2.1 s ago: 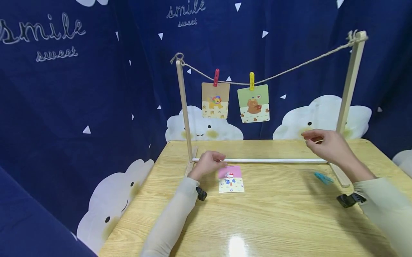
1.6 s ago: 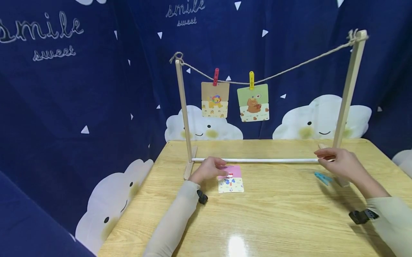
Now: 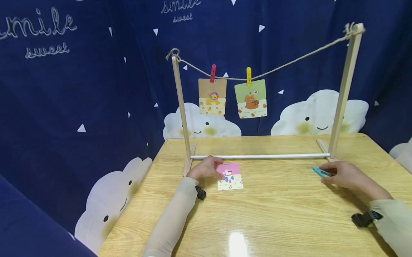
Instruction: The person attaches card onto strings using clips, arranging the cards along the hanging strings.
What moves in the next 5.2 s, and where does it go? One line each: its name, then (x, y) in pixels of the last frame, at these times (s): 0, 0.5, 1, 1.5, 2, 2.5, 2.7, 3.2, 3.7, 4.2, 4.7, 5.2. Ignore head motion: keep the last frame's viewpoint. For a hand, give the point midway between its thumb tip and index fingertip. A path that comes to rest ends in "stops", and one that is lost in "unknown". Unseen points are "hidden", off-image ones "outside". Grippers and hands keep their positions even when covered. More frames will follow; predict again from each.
pink Hello Kitty card: (230, 176) (229, 177) (228, 177) (228, 176) (228, 175) (227, 171) (226, 170) (226, 166) (227, 162) (228, 157) (229, 154) (232, 152)
blue clothespin: (321, 172) (319, 173) (320, 173) (319, 173) (318, 172) (318, 171) (318, 171) (317, 168) (316, 166) (314, 164) (311, 160) (309, 158)
left hand: (226, 170) (225, 170) (224, 171) (224, 169) (223, 165) (224, 161) (223, 160) (224, 156) (223, 154) (224, 151) (225, 148) (228, 146)
right hand: (321, 175) (321, 176) (321, 175) (320, 174) (320, 173) (320, 173) (320, 172) (319, 170) (317, 167) (315, 165) (315, 160) (315, 158)

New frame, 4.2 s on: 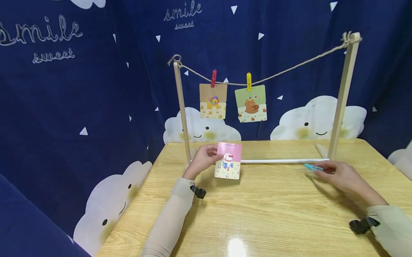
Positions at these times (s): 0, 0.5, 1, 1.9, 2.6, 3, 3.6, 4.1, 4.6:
pink Hello Kitty card: (229, 161) (230, 158) (233, 155) (241, 150) (250, 143) (258, 137) (268, 128) (278, 120) (284, 113)
blue clothespin: (313, 168) (311, 163) (309, 162) (303, 154) (305, 139) (312, 123) (313, 94) (308, 69) (299, 56)
left hand: (224, 154) (226, 151) (228, 149) (235, 145) (244, 139) (251, 132) (261, 124) (270, 116) (276, 108)
right hand: (315, 169) (315, 164) (315, 162) (309, 155) (311, 140) (318, 123) (317, 91) (312, 67) (305, 51)

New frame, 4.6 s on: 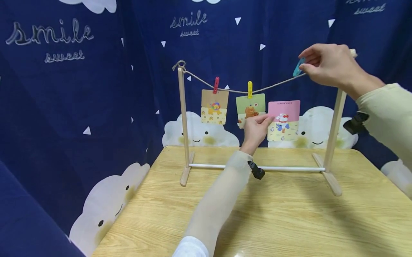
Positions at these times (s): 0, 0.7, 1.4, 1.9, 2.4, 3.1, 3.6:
pink Hello Kitty card: (283, 121) (297, 114) (295, 112) (295, 110) (293, 108) stops
blue clothespin: (299, 68) (294, 62) (293, 69) (293, 73) (294, 79) (294, 82) (294, 83)
left hand: (276, 115) (287, 108) (285, 107) (285, 105) stops
right hand: (304, 63) (299, 54) (297, 63) (297, 68) (295, 73) (295, 75) (293, 75)

